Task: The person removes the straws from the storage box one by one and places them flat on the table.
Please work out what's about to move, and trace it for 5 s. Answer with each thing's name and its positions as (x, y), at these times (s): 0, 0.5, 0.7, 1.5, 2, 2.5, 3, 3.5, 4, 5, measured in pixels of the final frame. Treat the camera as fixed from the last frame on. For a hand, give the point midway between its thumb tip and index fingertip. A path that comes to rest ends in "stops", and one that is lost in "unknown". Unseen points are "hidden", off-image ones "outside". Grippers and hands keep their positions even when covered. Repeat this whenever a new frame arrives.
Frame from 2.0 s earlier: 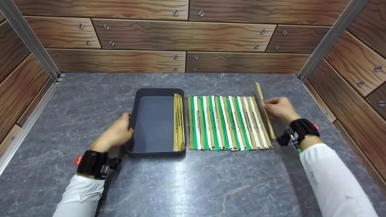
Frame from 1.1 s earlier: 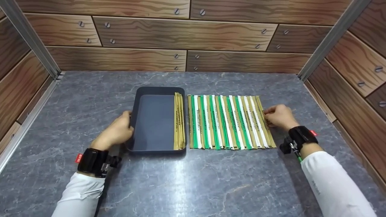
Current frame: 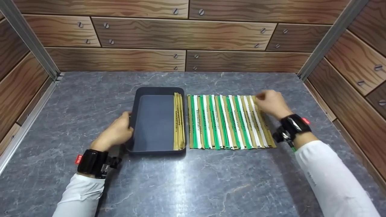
tan paper-wrapped straw: hidden hidden hidden (173, 122) (170, 108) (210, 92) (262, 107) (272, 120) stops
right hand: (259, 102) (194, 104) (182, 109) (177, 116) (177, 107) (215, 92) (264, 103) (273, 117) (270, 118) (269, 108)

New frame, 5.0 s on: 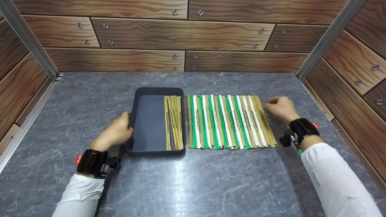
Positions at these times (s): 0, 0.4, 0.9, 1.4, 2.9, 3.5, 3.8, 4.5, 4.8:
tan paper-wrapped straw: hidden hidden hidden (168, 123) (232, 92) (275, 116) (272, 120) stops
right hand: (267, 108) (222, 94) (177, 112) (175, 121) (236, 94) (277, 115) (274, 119) stops

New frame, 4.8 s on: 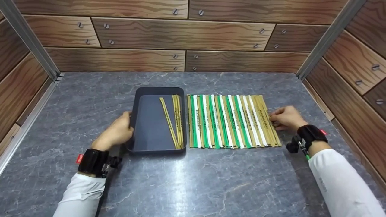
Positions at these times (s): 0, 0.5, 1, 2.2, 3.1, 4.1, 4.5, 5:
tan paper-wrapped straw: (169, 123) (169, 123) (169, 123) (171, 123) (188, 91) (280, 111) (276, 119) (273, 120)
right hand: (272, 120) (276, 111) (215, 95) (172, 118) (194, 88) (281, 107) (277, 116) (277, 119)

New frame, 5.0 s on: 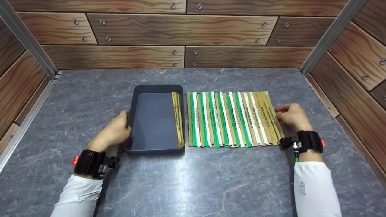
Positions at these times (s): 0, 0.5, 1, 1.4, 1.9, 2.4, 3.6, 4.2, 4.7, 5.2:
tan paper-wrapped straw: hidden hidden hidden hidden hidden hidden (166, 106) (233, 90) (276, 108) (281, 117)
right hand: (279, 116) (278, 116) (279, 116) (244, 91) (184, 101) (174, 106) (171, 94) (238, 86) (277, 101) (281, 112)

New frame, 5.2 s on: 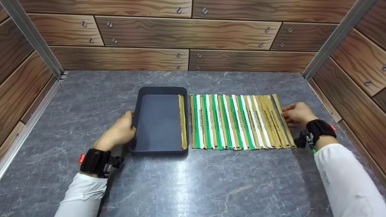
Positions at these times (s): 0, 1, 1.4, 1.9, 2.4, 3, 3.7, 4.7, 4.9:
tan paper-wrapped straw: hidden hidden hidden hidden hidden (176, 120) (174, 103) (276, 109) (287, 115)

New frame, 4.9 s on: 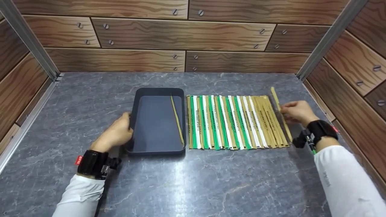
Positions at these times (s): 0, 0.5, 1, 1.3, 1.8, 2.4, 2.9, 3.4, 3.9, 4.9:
tan paper-wrapped straw: (177, 120) (177, 120) (177, 120) (177, 120) (177, 120) (177, 120) (166, 123) (155, 126) (167, 123) (237, 89)
right hand: (282, 112) (282, 118) (281, 118) (281, 118) (259, 95) (189, 105) (176, 110) (171, 117) (170, 119) (239, 88)

